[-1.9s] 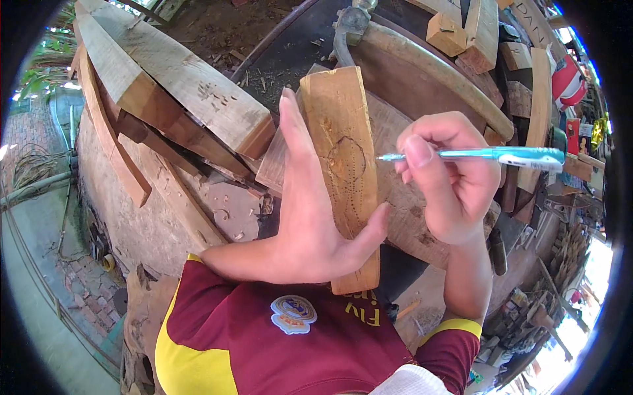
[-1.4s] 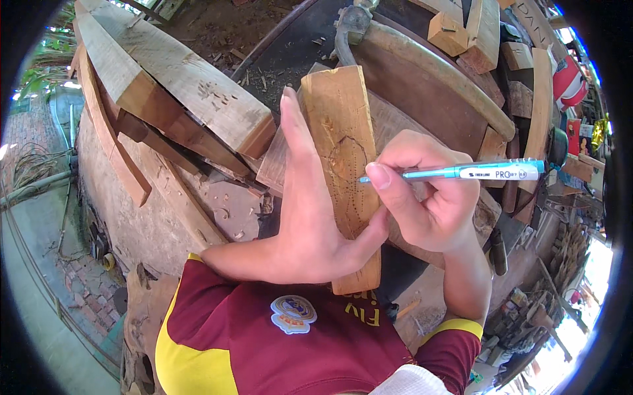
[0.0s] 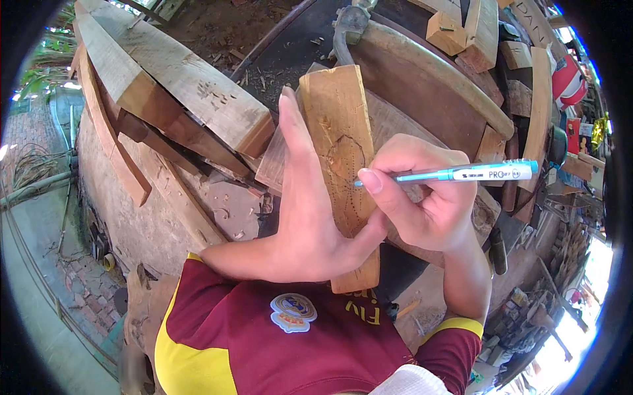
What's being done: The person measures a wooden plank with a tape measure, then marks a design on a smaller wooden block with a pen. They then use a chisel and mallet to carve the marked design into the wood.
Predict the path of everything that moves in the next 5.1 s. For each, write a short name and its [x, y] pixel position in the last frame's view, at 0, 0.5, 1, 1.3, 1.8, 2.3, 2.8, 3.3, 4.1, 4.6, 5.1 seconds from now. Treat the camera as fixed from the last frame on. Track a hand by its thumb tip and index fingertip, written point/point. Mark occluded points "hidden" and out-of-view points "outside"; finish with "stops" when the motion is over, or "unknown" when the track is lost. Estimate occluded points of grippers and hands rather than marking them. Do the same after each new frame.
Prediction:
yellowish wooden block with drawn design: [347, 172] [348, 173] [348, 173] [347, 173] [351, 175] [369, 190] [366, 183] [371, 182] [369, 184] [364, 169] [385, 191]
blue and white pen: [450, 175] [450, 179] [449, 180] [448, 180] [460, 180] [494, 188] [454, 268] [389, 280] [430, 271] [451, 285] [449, 279]
left hand: [374, 208]/[287, 103] [376, 210]/[288, 101] [380, 219]/[287, 102] [380, 216]/[289, 104] [380, 219]/[293, 98] [361, 234]/[390, 90] [313, 245]/[307, 150] [320, 244]/[314, 149] [316, 244]/[302, 152] [326, 246]/[332, 185] [369, 269]/[369, 230]
right hand: [363, 178]/[373, 173] [364, 182]/[374, 179] [365, 180]/[373, 178] [363, 182]/[374, 178] [385, 176]/[391, 167] [460, 149]/[458, 110] [435, 233]/[445, 235] [367, 238]/[382, 244] [410, 232]/[422, 235] [445, 260]/[456, 256] [443, 256]/[452, 250]

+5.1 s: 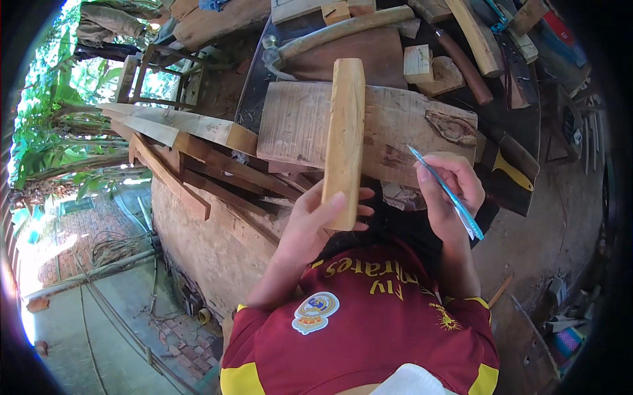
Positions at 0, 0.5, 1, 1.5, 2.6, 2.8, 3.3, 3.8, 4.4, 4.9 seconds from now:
yellowish wooden block with drawn design: [345, 141] [317, 124] [326, 141] [350, 144] [343, 137] [323, 140] [324, 141] [324, 141] [324, 141] [315, 139]
blue and white pen: [448, 192] [479, 181] [481, 78] [507, 54] [446, 51] stops
left hand: [345, 198]/[355, 178] [342, 210]/[326, 171] [327, 194]/[289, 162] [362, 201]/[364, 168] [415, 172]/[415, 129] [389, 172]/[385, 126] [289, 150]/[240, 111] [319, 105]/[273, 44] [389, 115]/[388, 69] [391, 185]/[411, 133]
right hand: [422, 168]/[427, 158] [456, 171]/[466, 143] [470, 63]/[466, 39] [484, 42]/[479, 50] [460, 37]/[469, 17] [504, 123]/[510, 103] [550, 208]/[554, 200] [513, 150]/[531, 141] [508, 143]/[531, 135] [516, 154]/[535, 154]

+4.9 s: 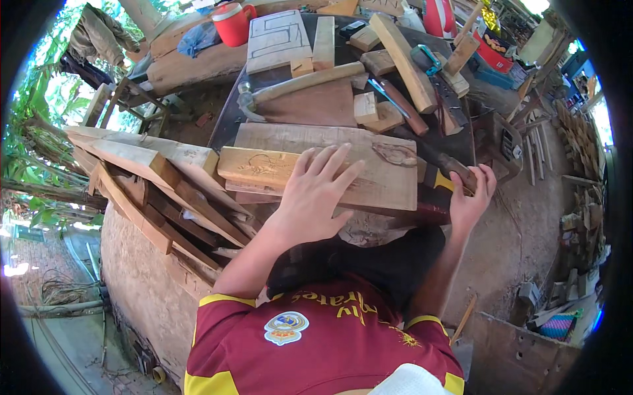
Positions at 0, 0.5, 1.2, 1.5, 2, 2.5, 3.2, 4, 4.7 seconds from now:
wide chisel with wooden handle: [445, 163] [404, 174] [369, 165] [401, 168] [404, 177] [413, 182] [367, 169] [335, 197] [336, 202]
left hand: [347, 210]/[362, 161] [381, 253]/[393, 245] [372, 200]/[373, 170] [392, 187]/[379, 141] [384, 182]/[376, 152] [394, 183]/[383, 166] [350, 179]/[355, 149] [337, 199]/[350, 185] [343, 213]/[354, 193]
right hand: [455, 172]/[472, 167] [422, 197]/[448, 182] [418, 183]/[442, 141] [424, 163]/[444, 114] [419, 177]/[443, 117] [422, 191]/[450, 120] [386, 215]/[413, 111] [405, 89]/[423, 82] [410, 88]/[425, 71]

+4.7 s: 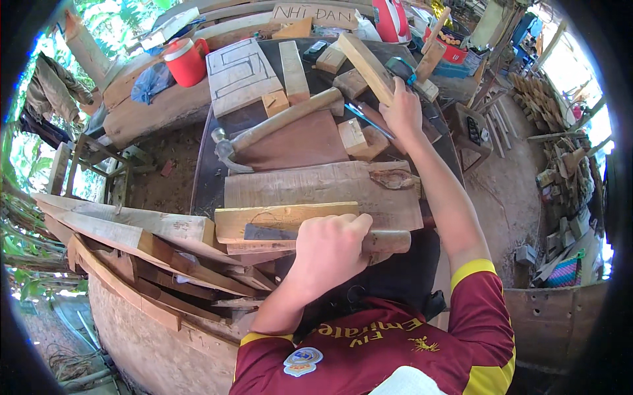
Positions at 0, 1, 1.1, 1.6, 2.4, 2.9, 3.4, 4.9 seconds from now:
wide chisel with wooden handle: [341, 239] [345, 242] [344, 242] [369, 255] [323, 254] [326, 255] [338, 259] [442, 235]
long pale wooden stick: [371, 71] [457, 152] [456, 160] [442, 136] [367, 59] [384, 88] stops
short squared wooden stick: [294, 71] [294, 71] [294, 71] [294, 71] [294, 71] [285, 70] [396, 145] [477, 185]
left hand: [354, 249]/[362, 228] [346, 243]/[354, 229] [344, 243]/[353, 229] [371, 256]/[379, 241] [331, 254]/[336, 233] [340, 254]/[345, 233] [357, 249]/[359, 239] [451, 245]/[455, 211]
right hand: [381, 104]/[393, 84] [437, 201]/[444, 161] [439, 215]/[450, 177] [446, 180]/[458, 142] [344, 66]/[352, 60] [293, 69]/[306, 70] [395, 172]/[378, 134] [435, 288]/[427, 250]

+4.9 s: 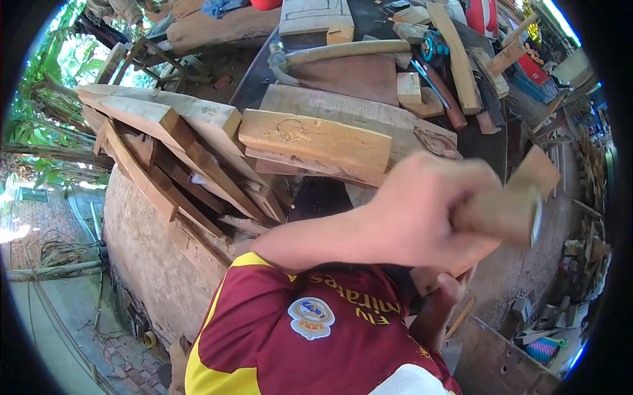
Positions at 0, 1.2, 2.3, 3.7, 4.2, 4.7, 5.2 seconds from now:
wide chisel with wooden handle: [470, 212] [452, 201] [463, 223] [470, 219] [483, 187] [482, 178] [478, 173]
short squared wooden stick: [519, 188] [502, 192] [479, 170] [457, 152] [563, 206] [580, 194] [581, 246]
left hand: [474, 229]/[492, 191] [446, 206]/[448, 188] [487, 245]/[484, 230] [491, 233]/[481, 217] [483, 201]/[476, 177] [484, 208]/[482, 185] [487, 194]/[484, 172]
right hand: [437, 278]/[445, 235] [450, 250]/[477, 218] [443, 251]/[465, 214] [443, 249]/[454, 204] [509, 245]/[536, 215] [527, 231]/[566, 225] [547, 241]/[576, 238]

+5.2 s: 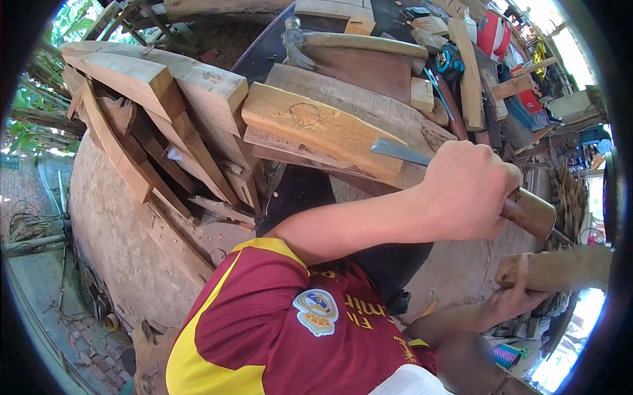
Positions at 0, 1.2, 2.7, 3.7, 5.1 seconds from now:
wide chisel with wooden handle: [485, 193] [491, 188] [494, 184] stops
short squared wooden stick: [559, 270] [547, 263] [558, 235] [554, 267] [548, 262]
left hand: [489, 212]/[490, 193] [489, 199]/[489, 184] [492, 199]/[492, 181] stops
right hand: [527, 260]/[552, 262] [520, 252]/[547, 244] [514, 244]/[551, 248] [533, 255]/[570, 267] [528, 249]/[561, 260]

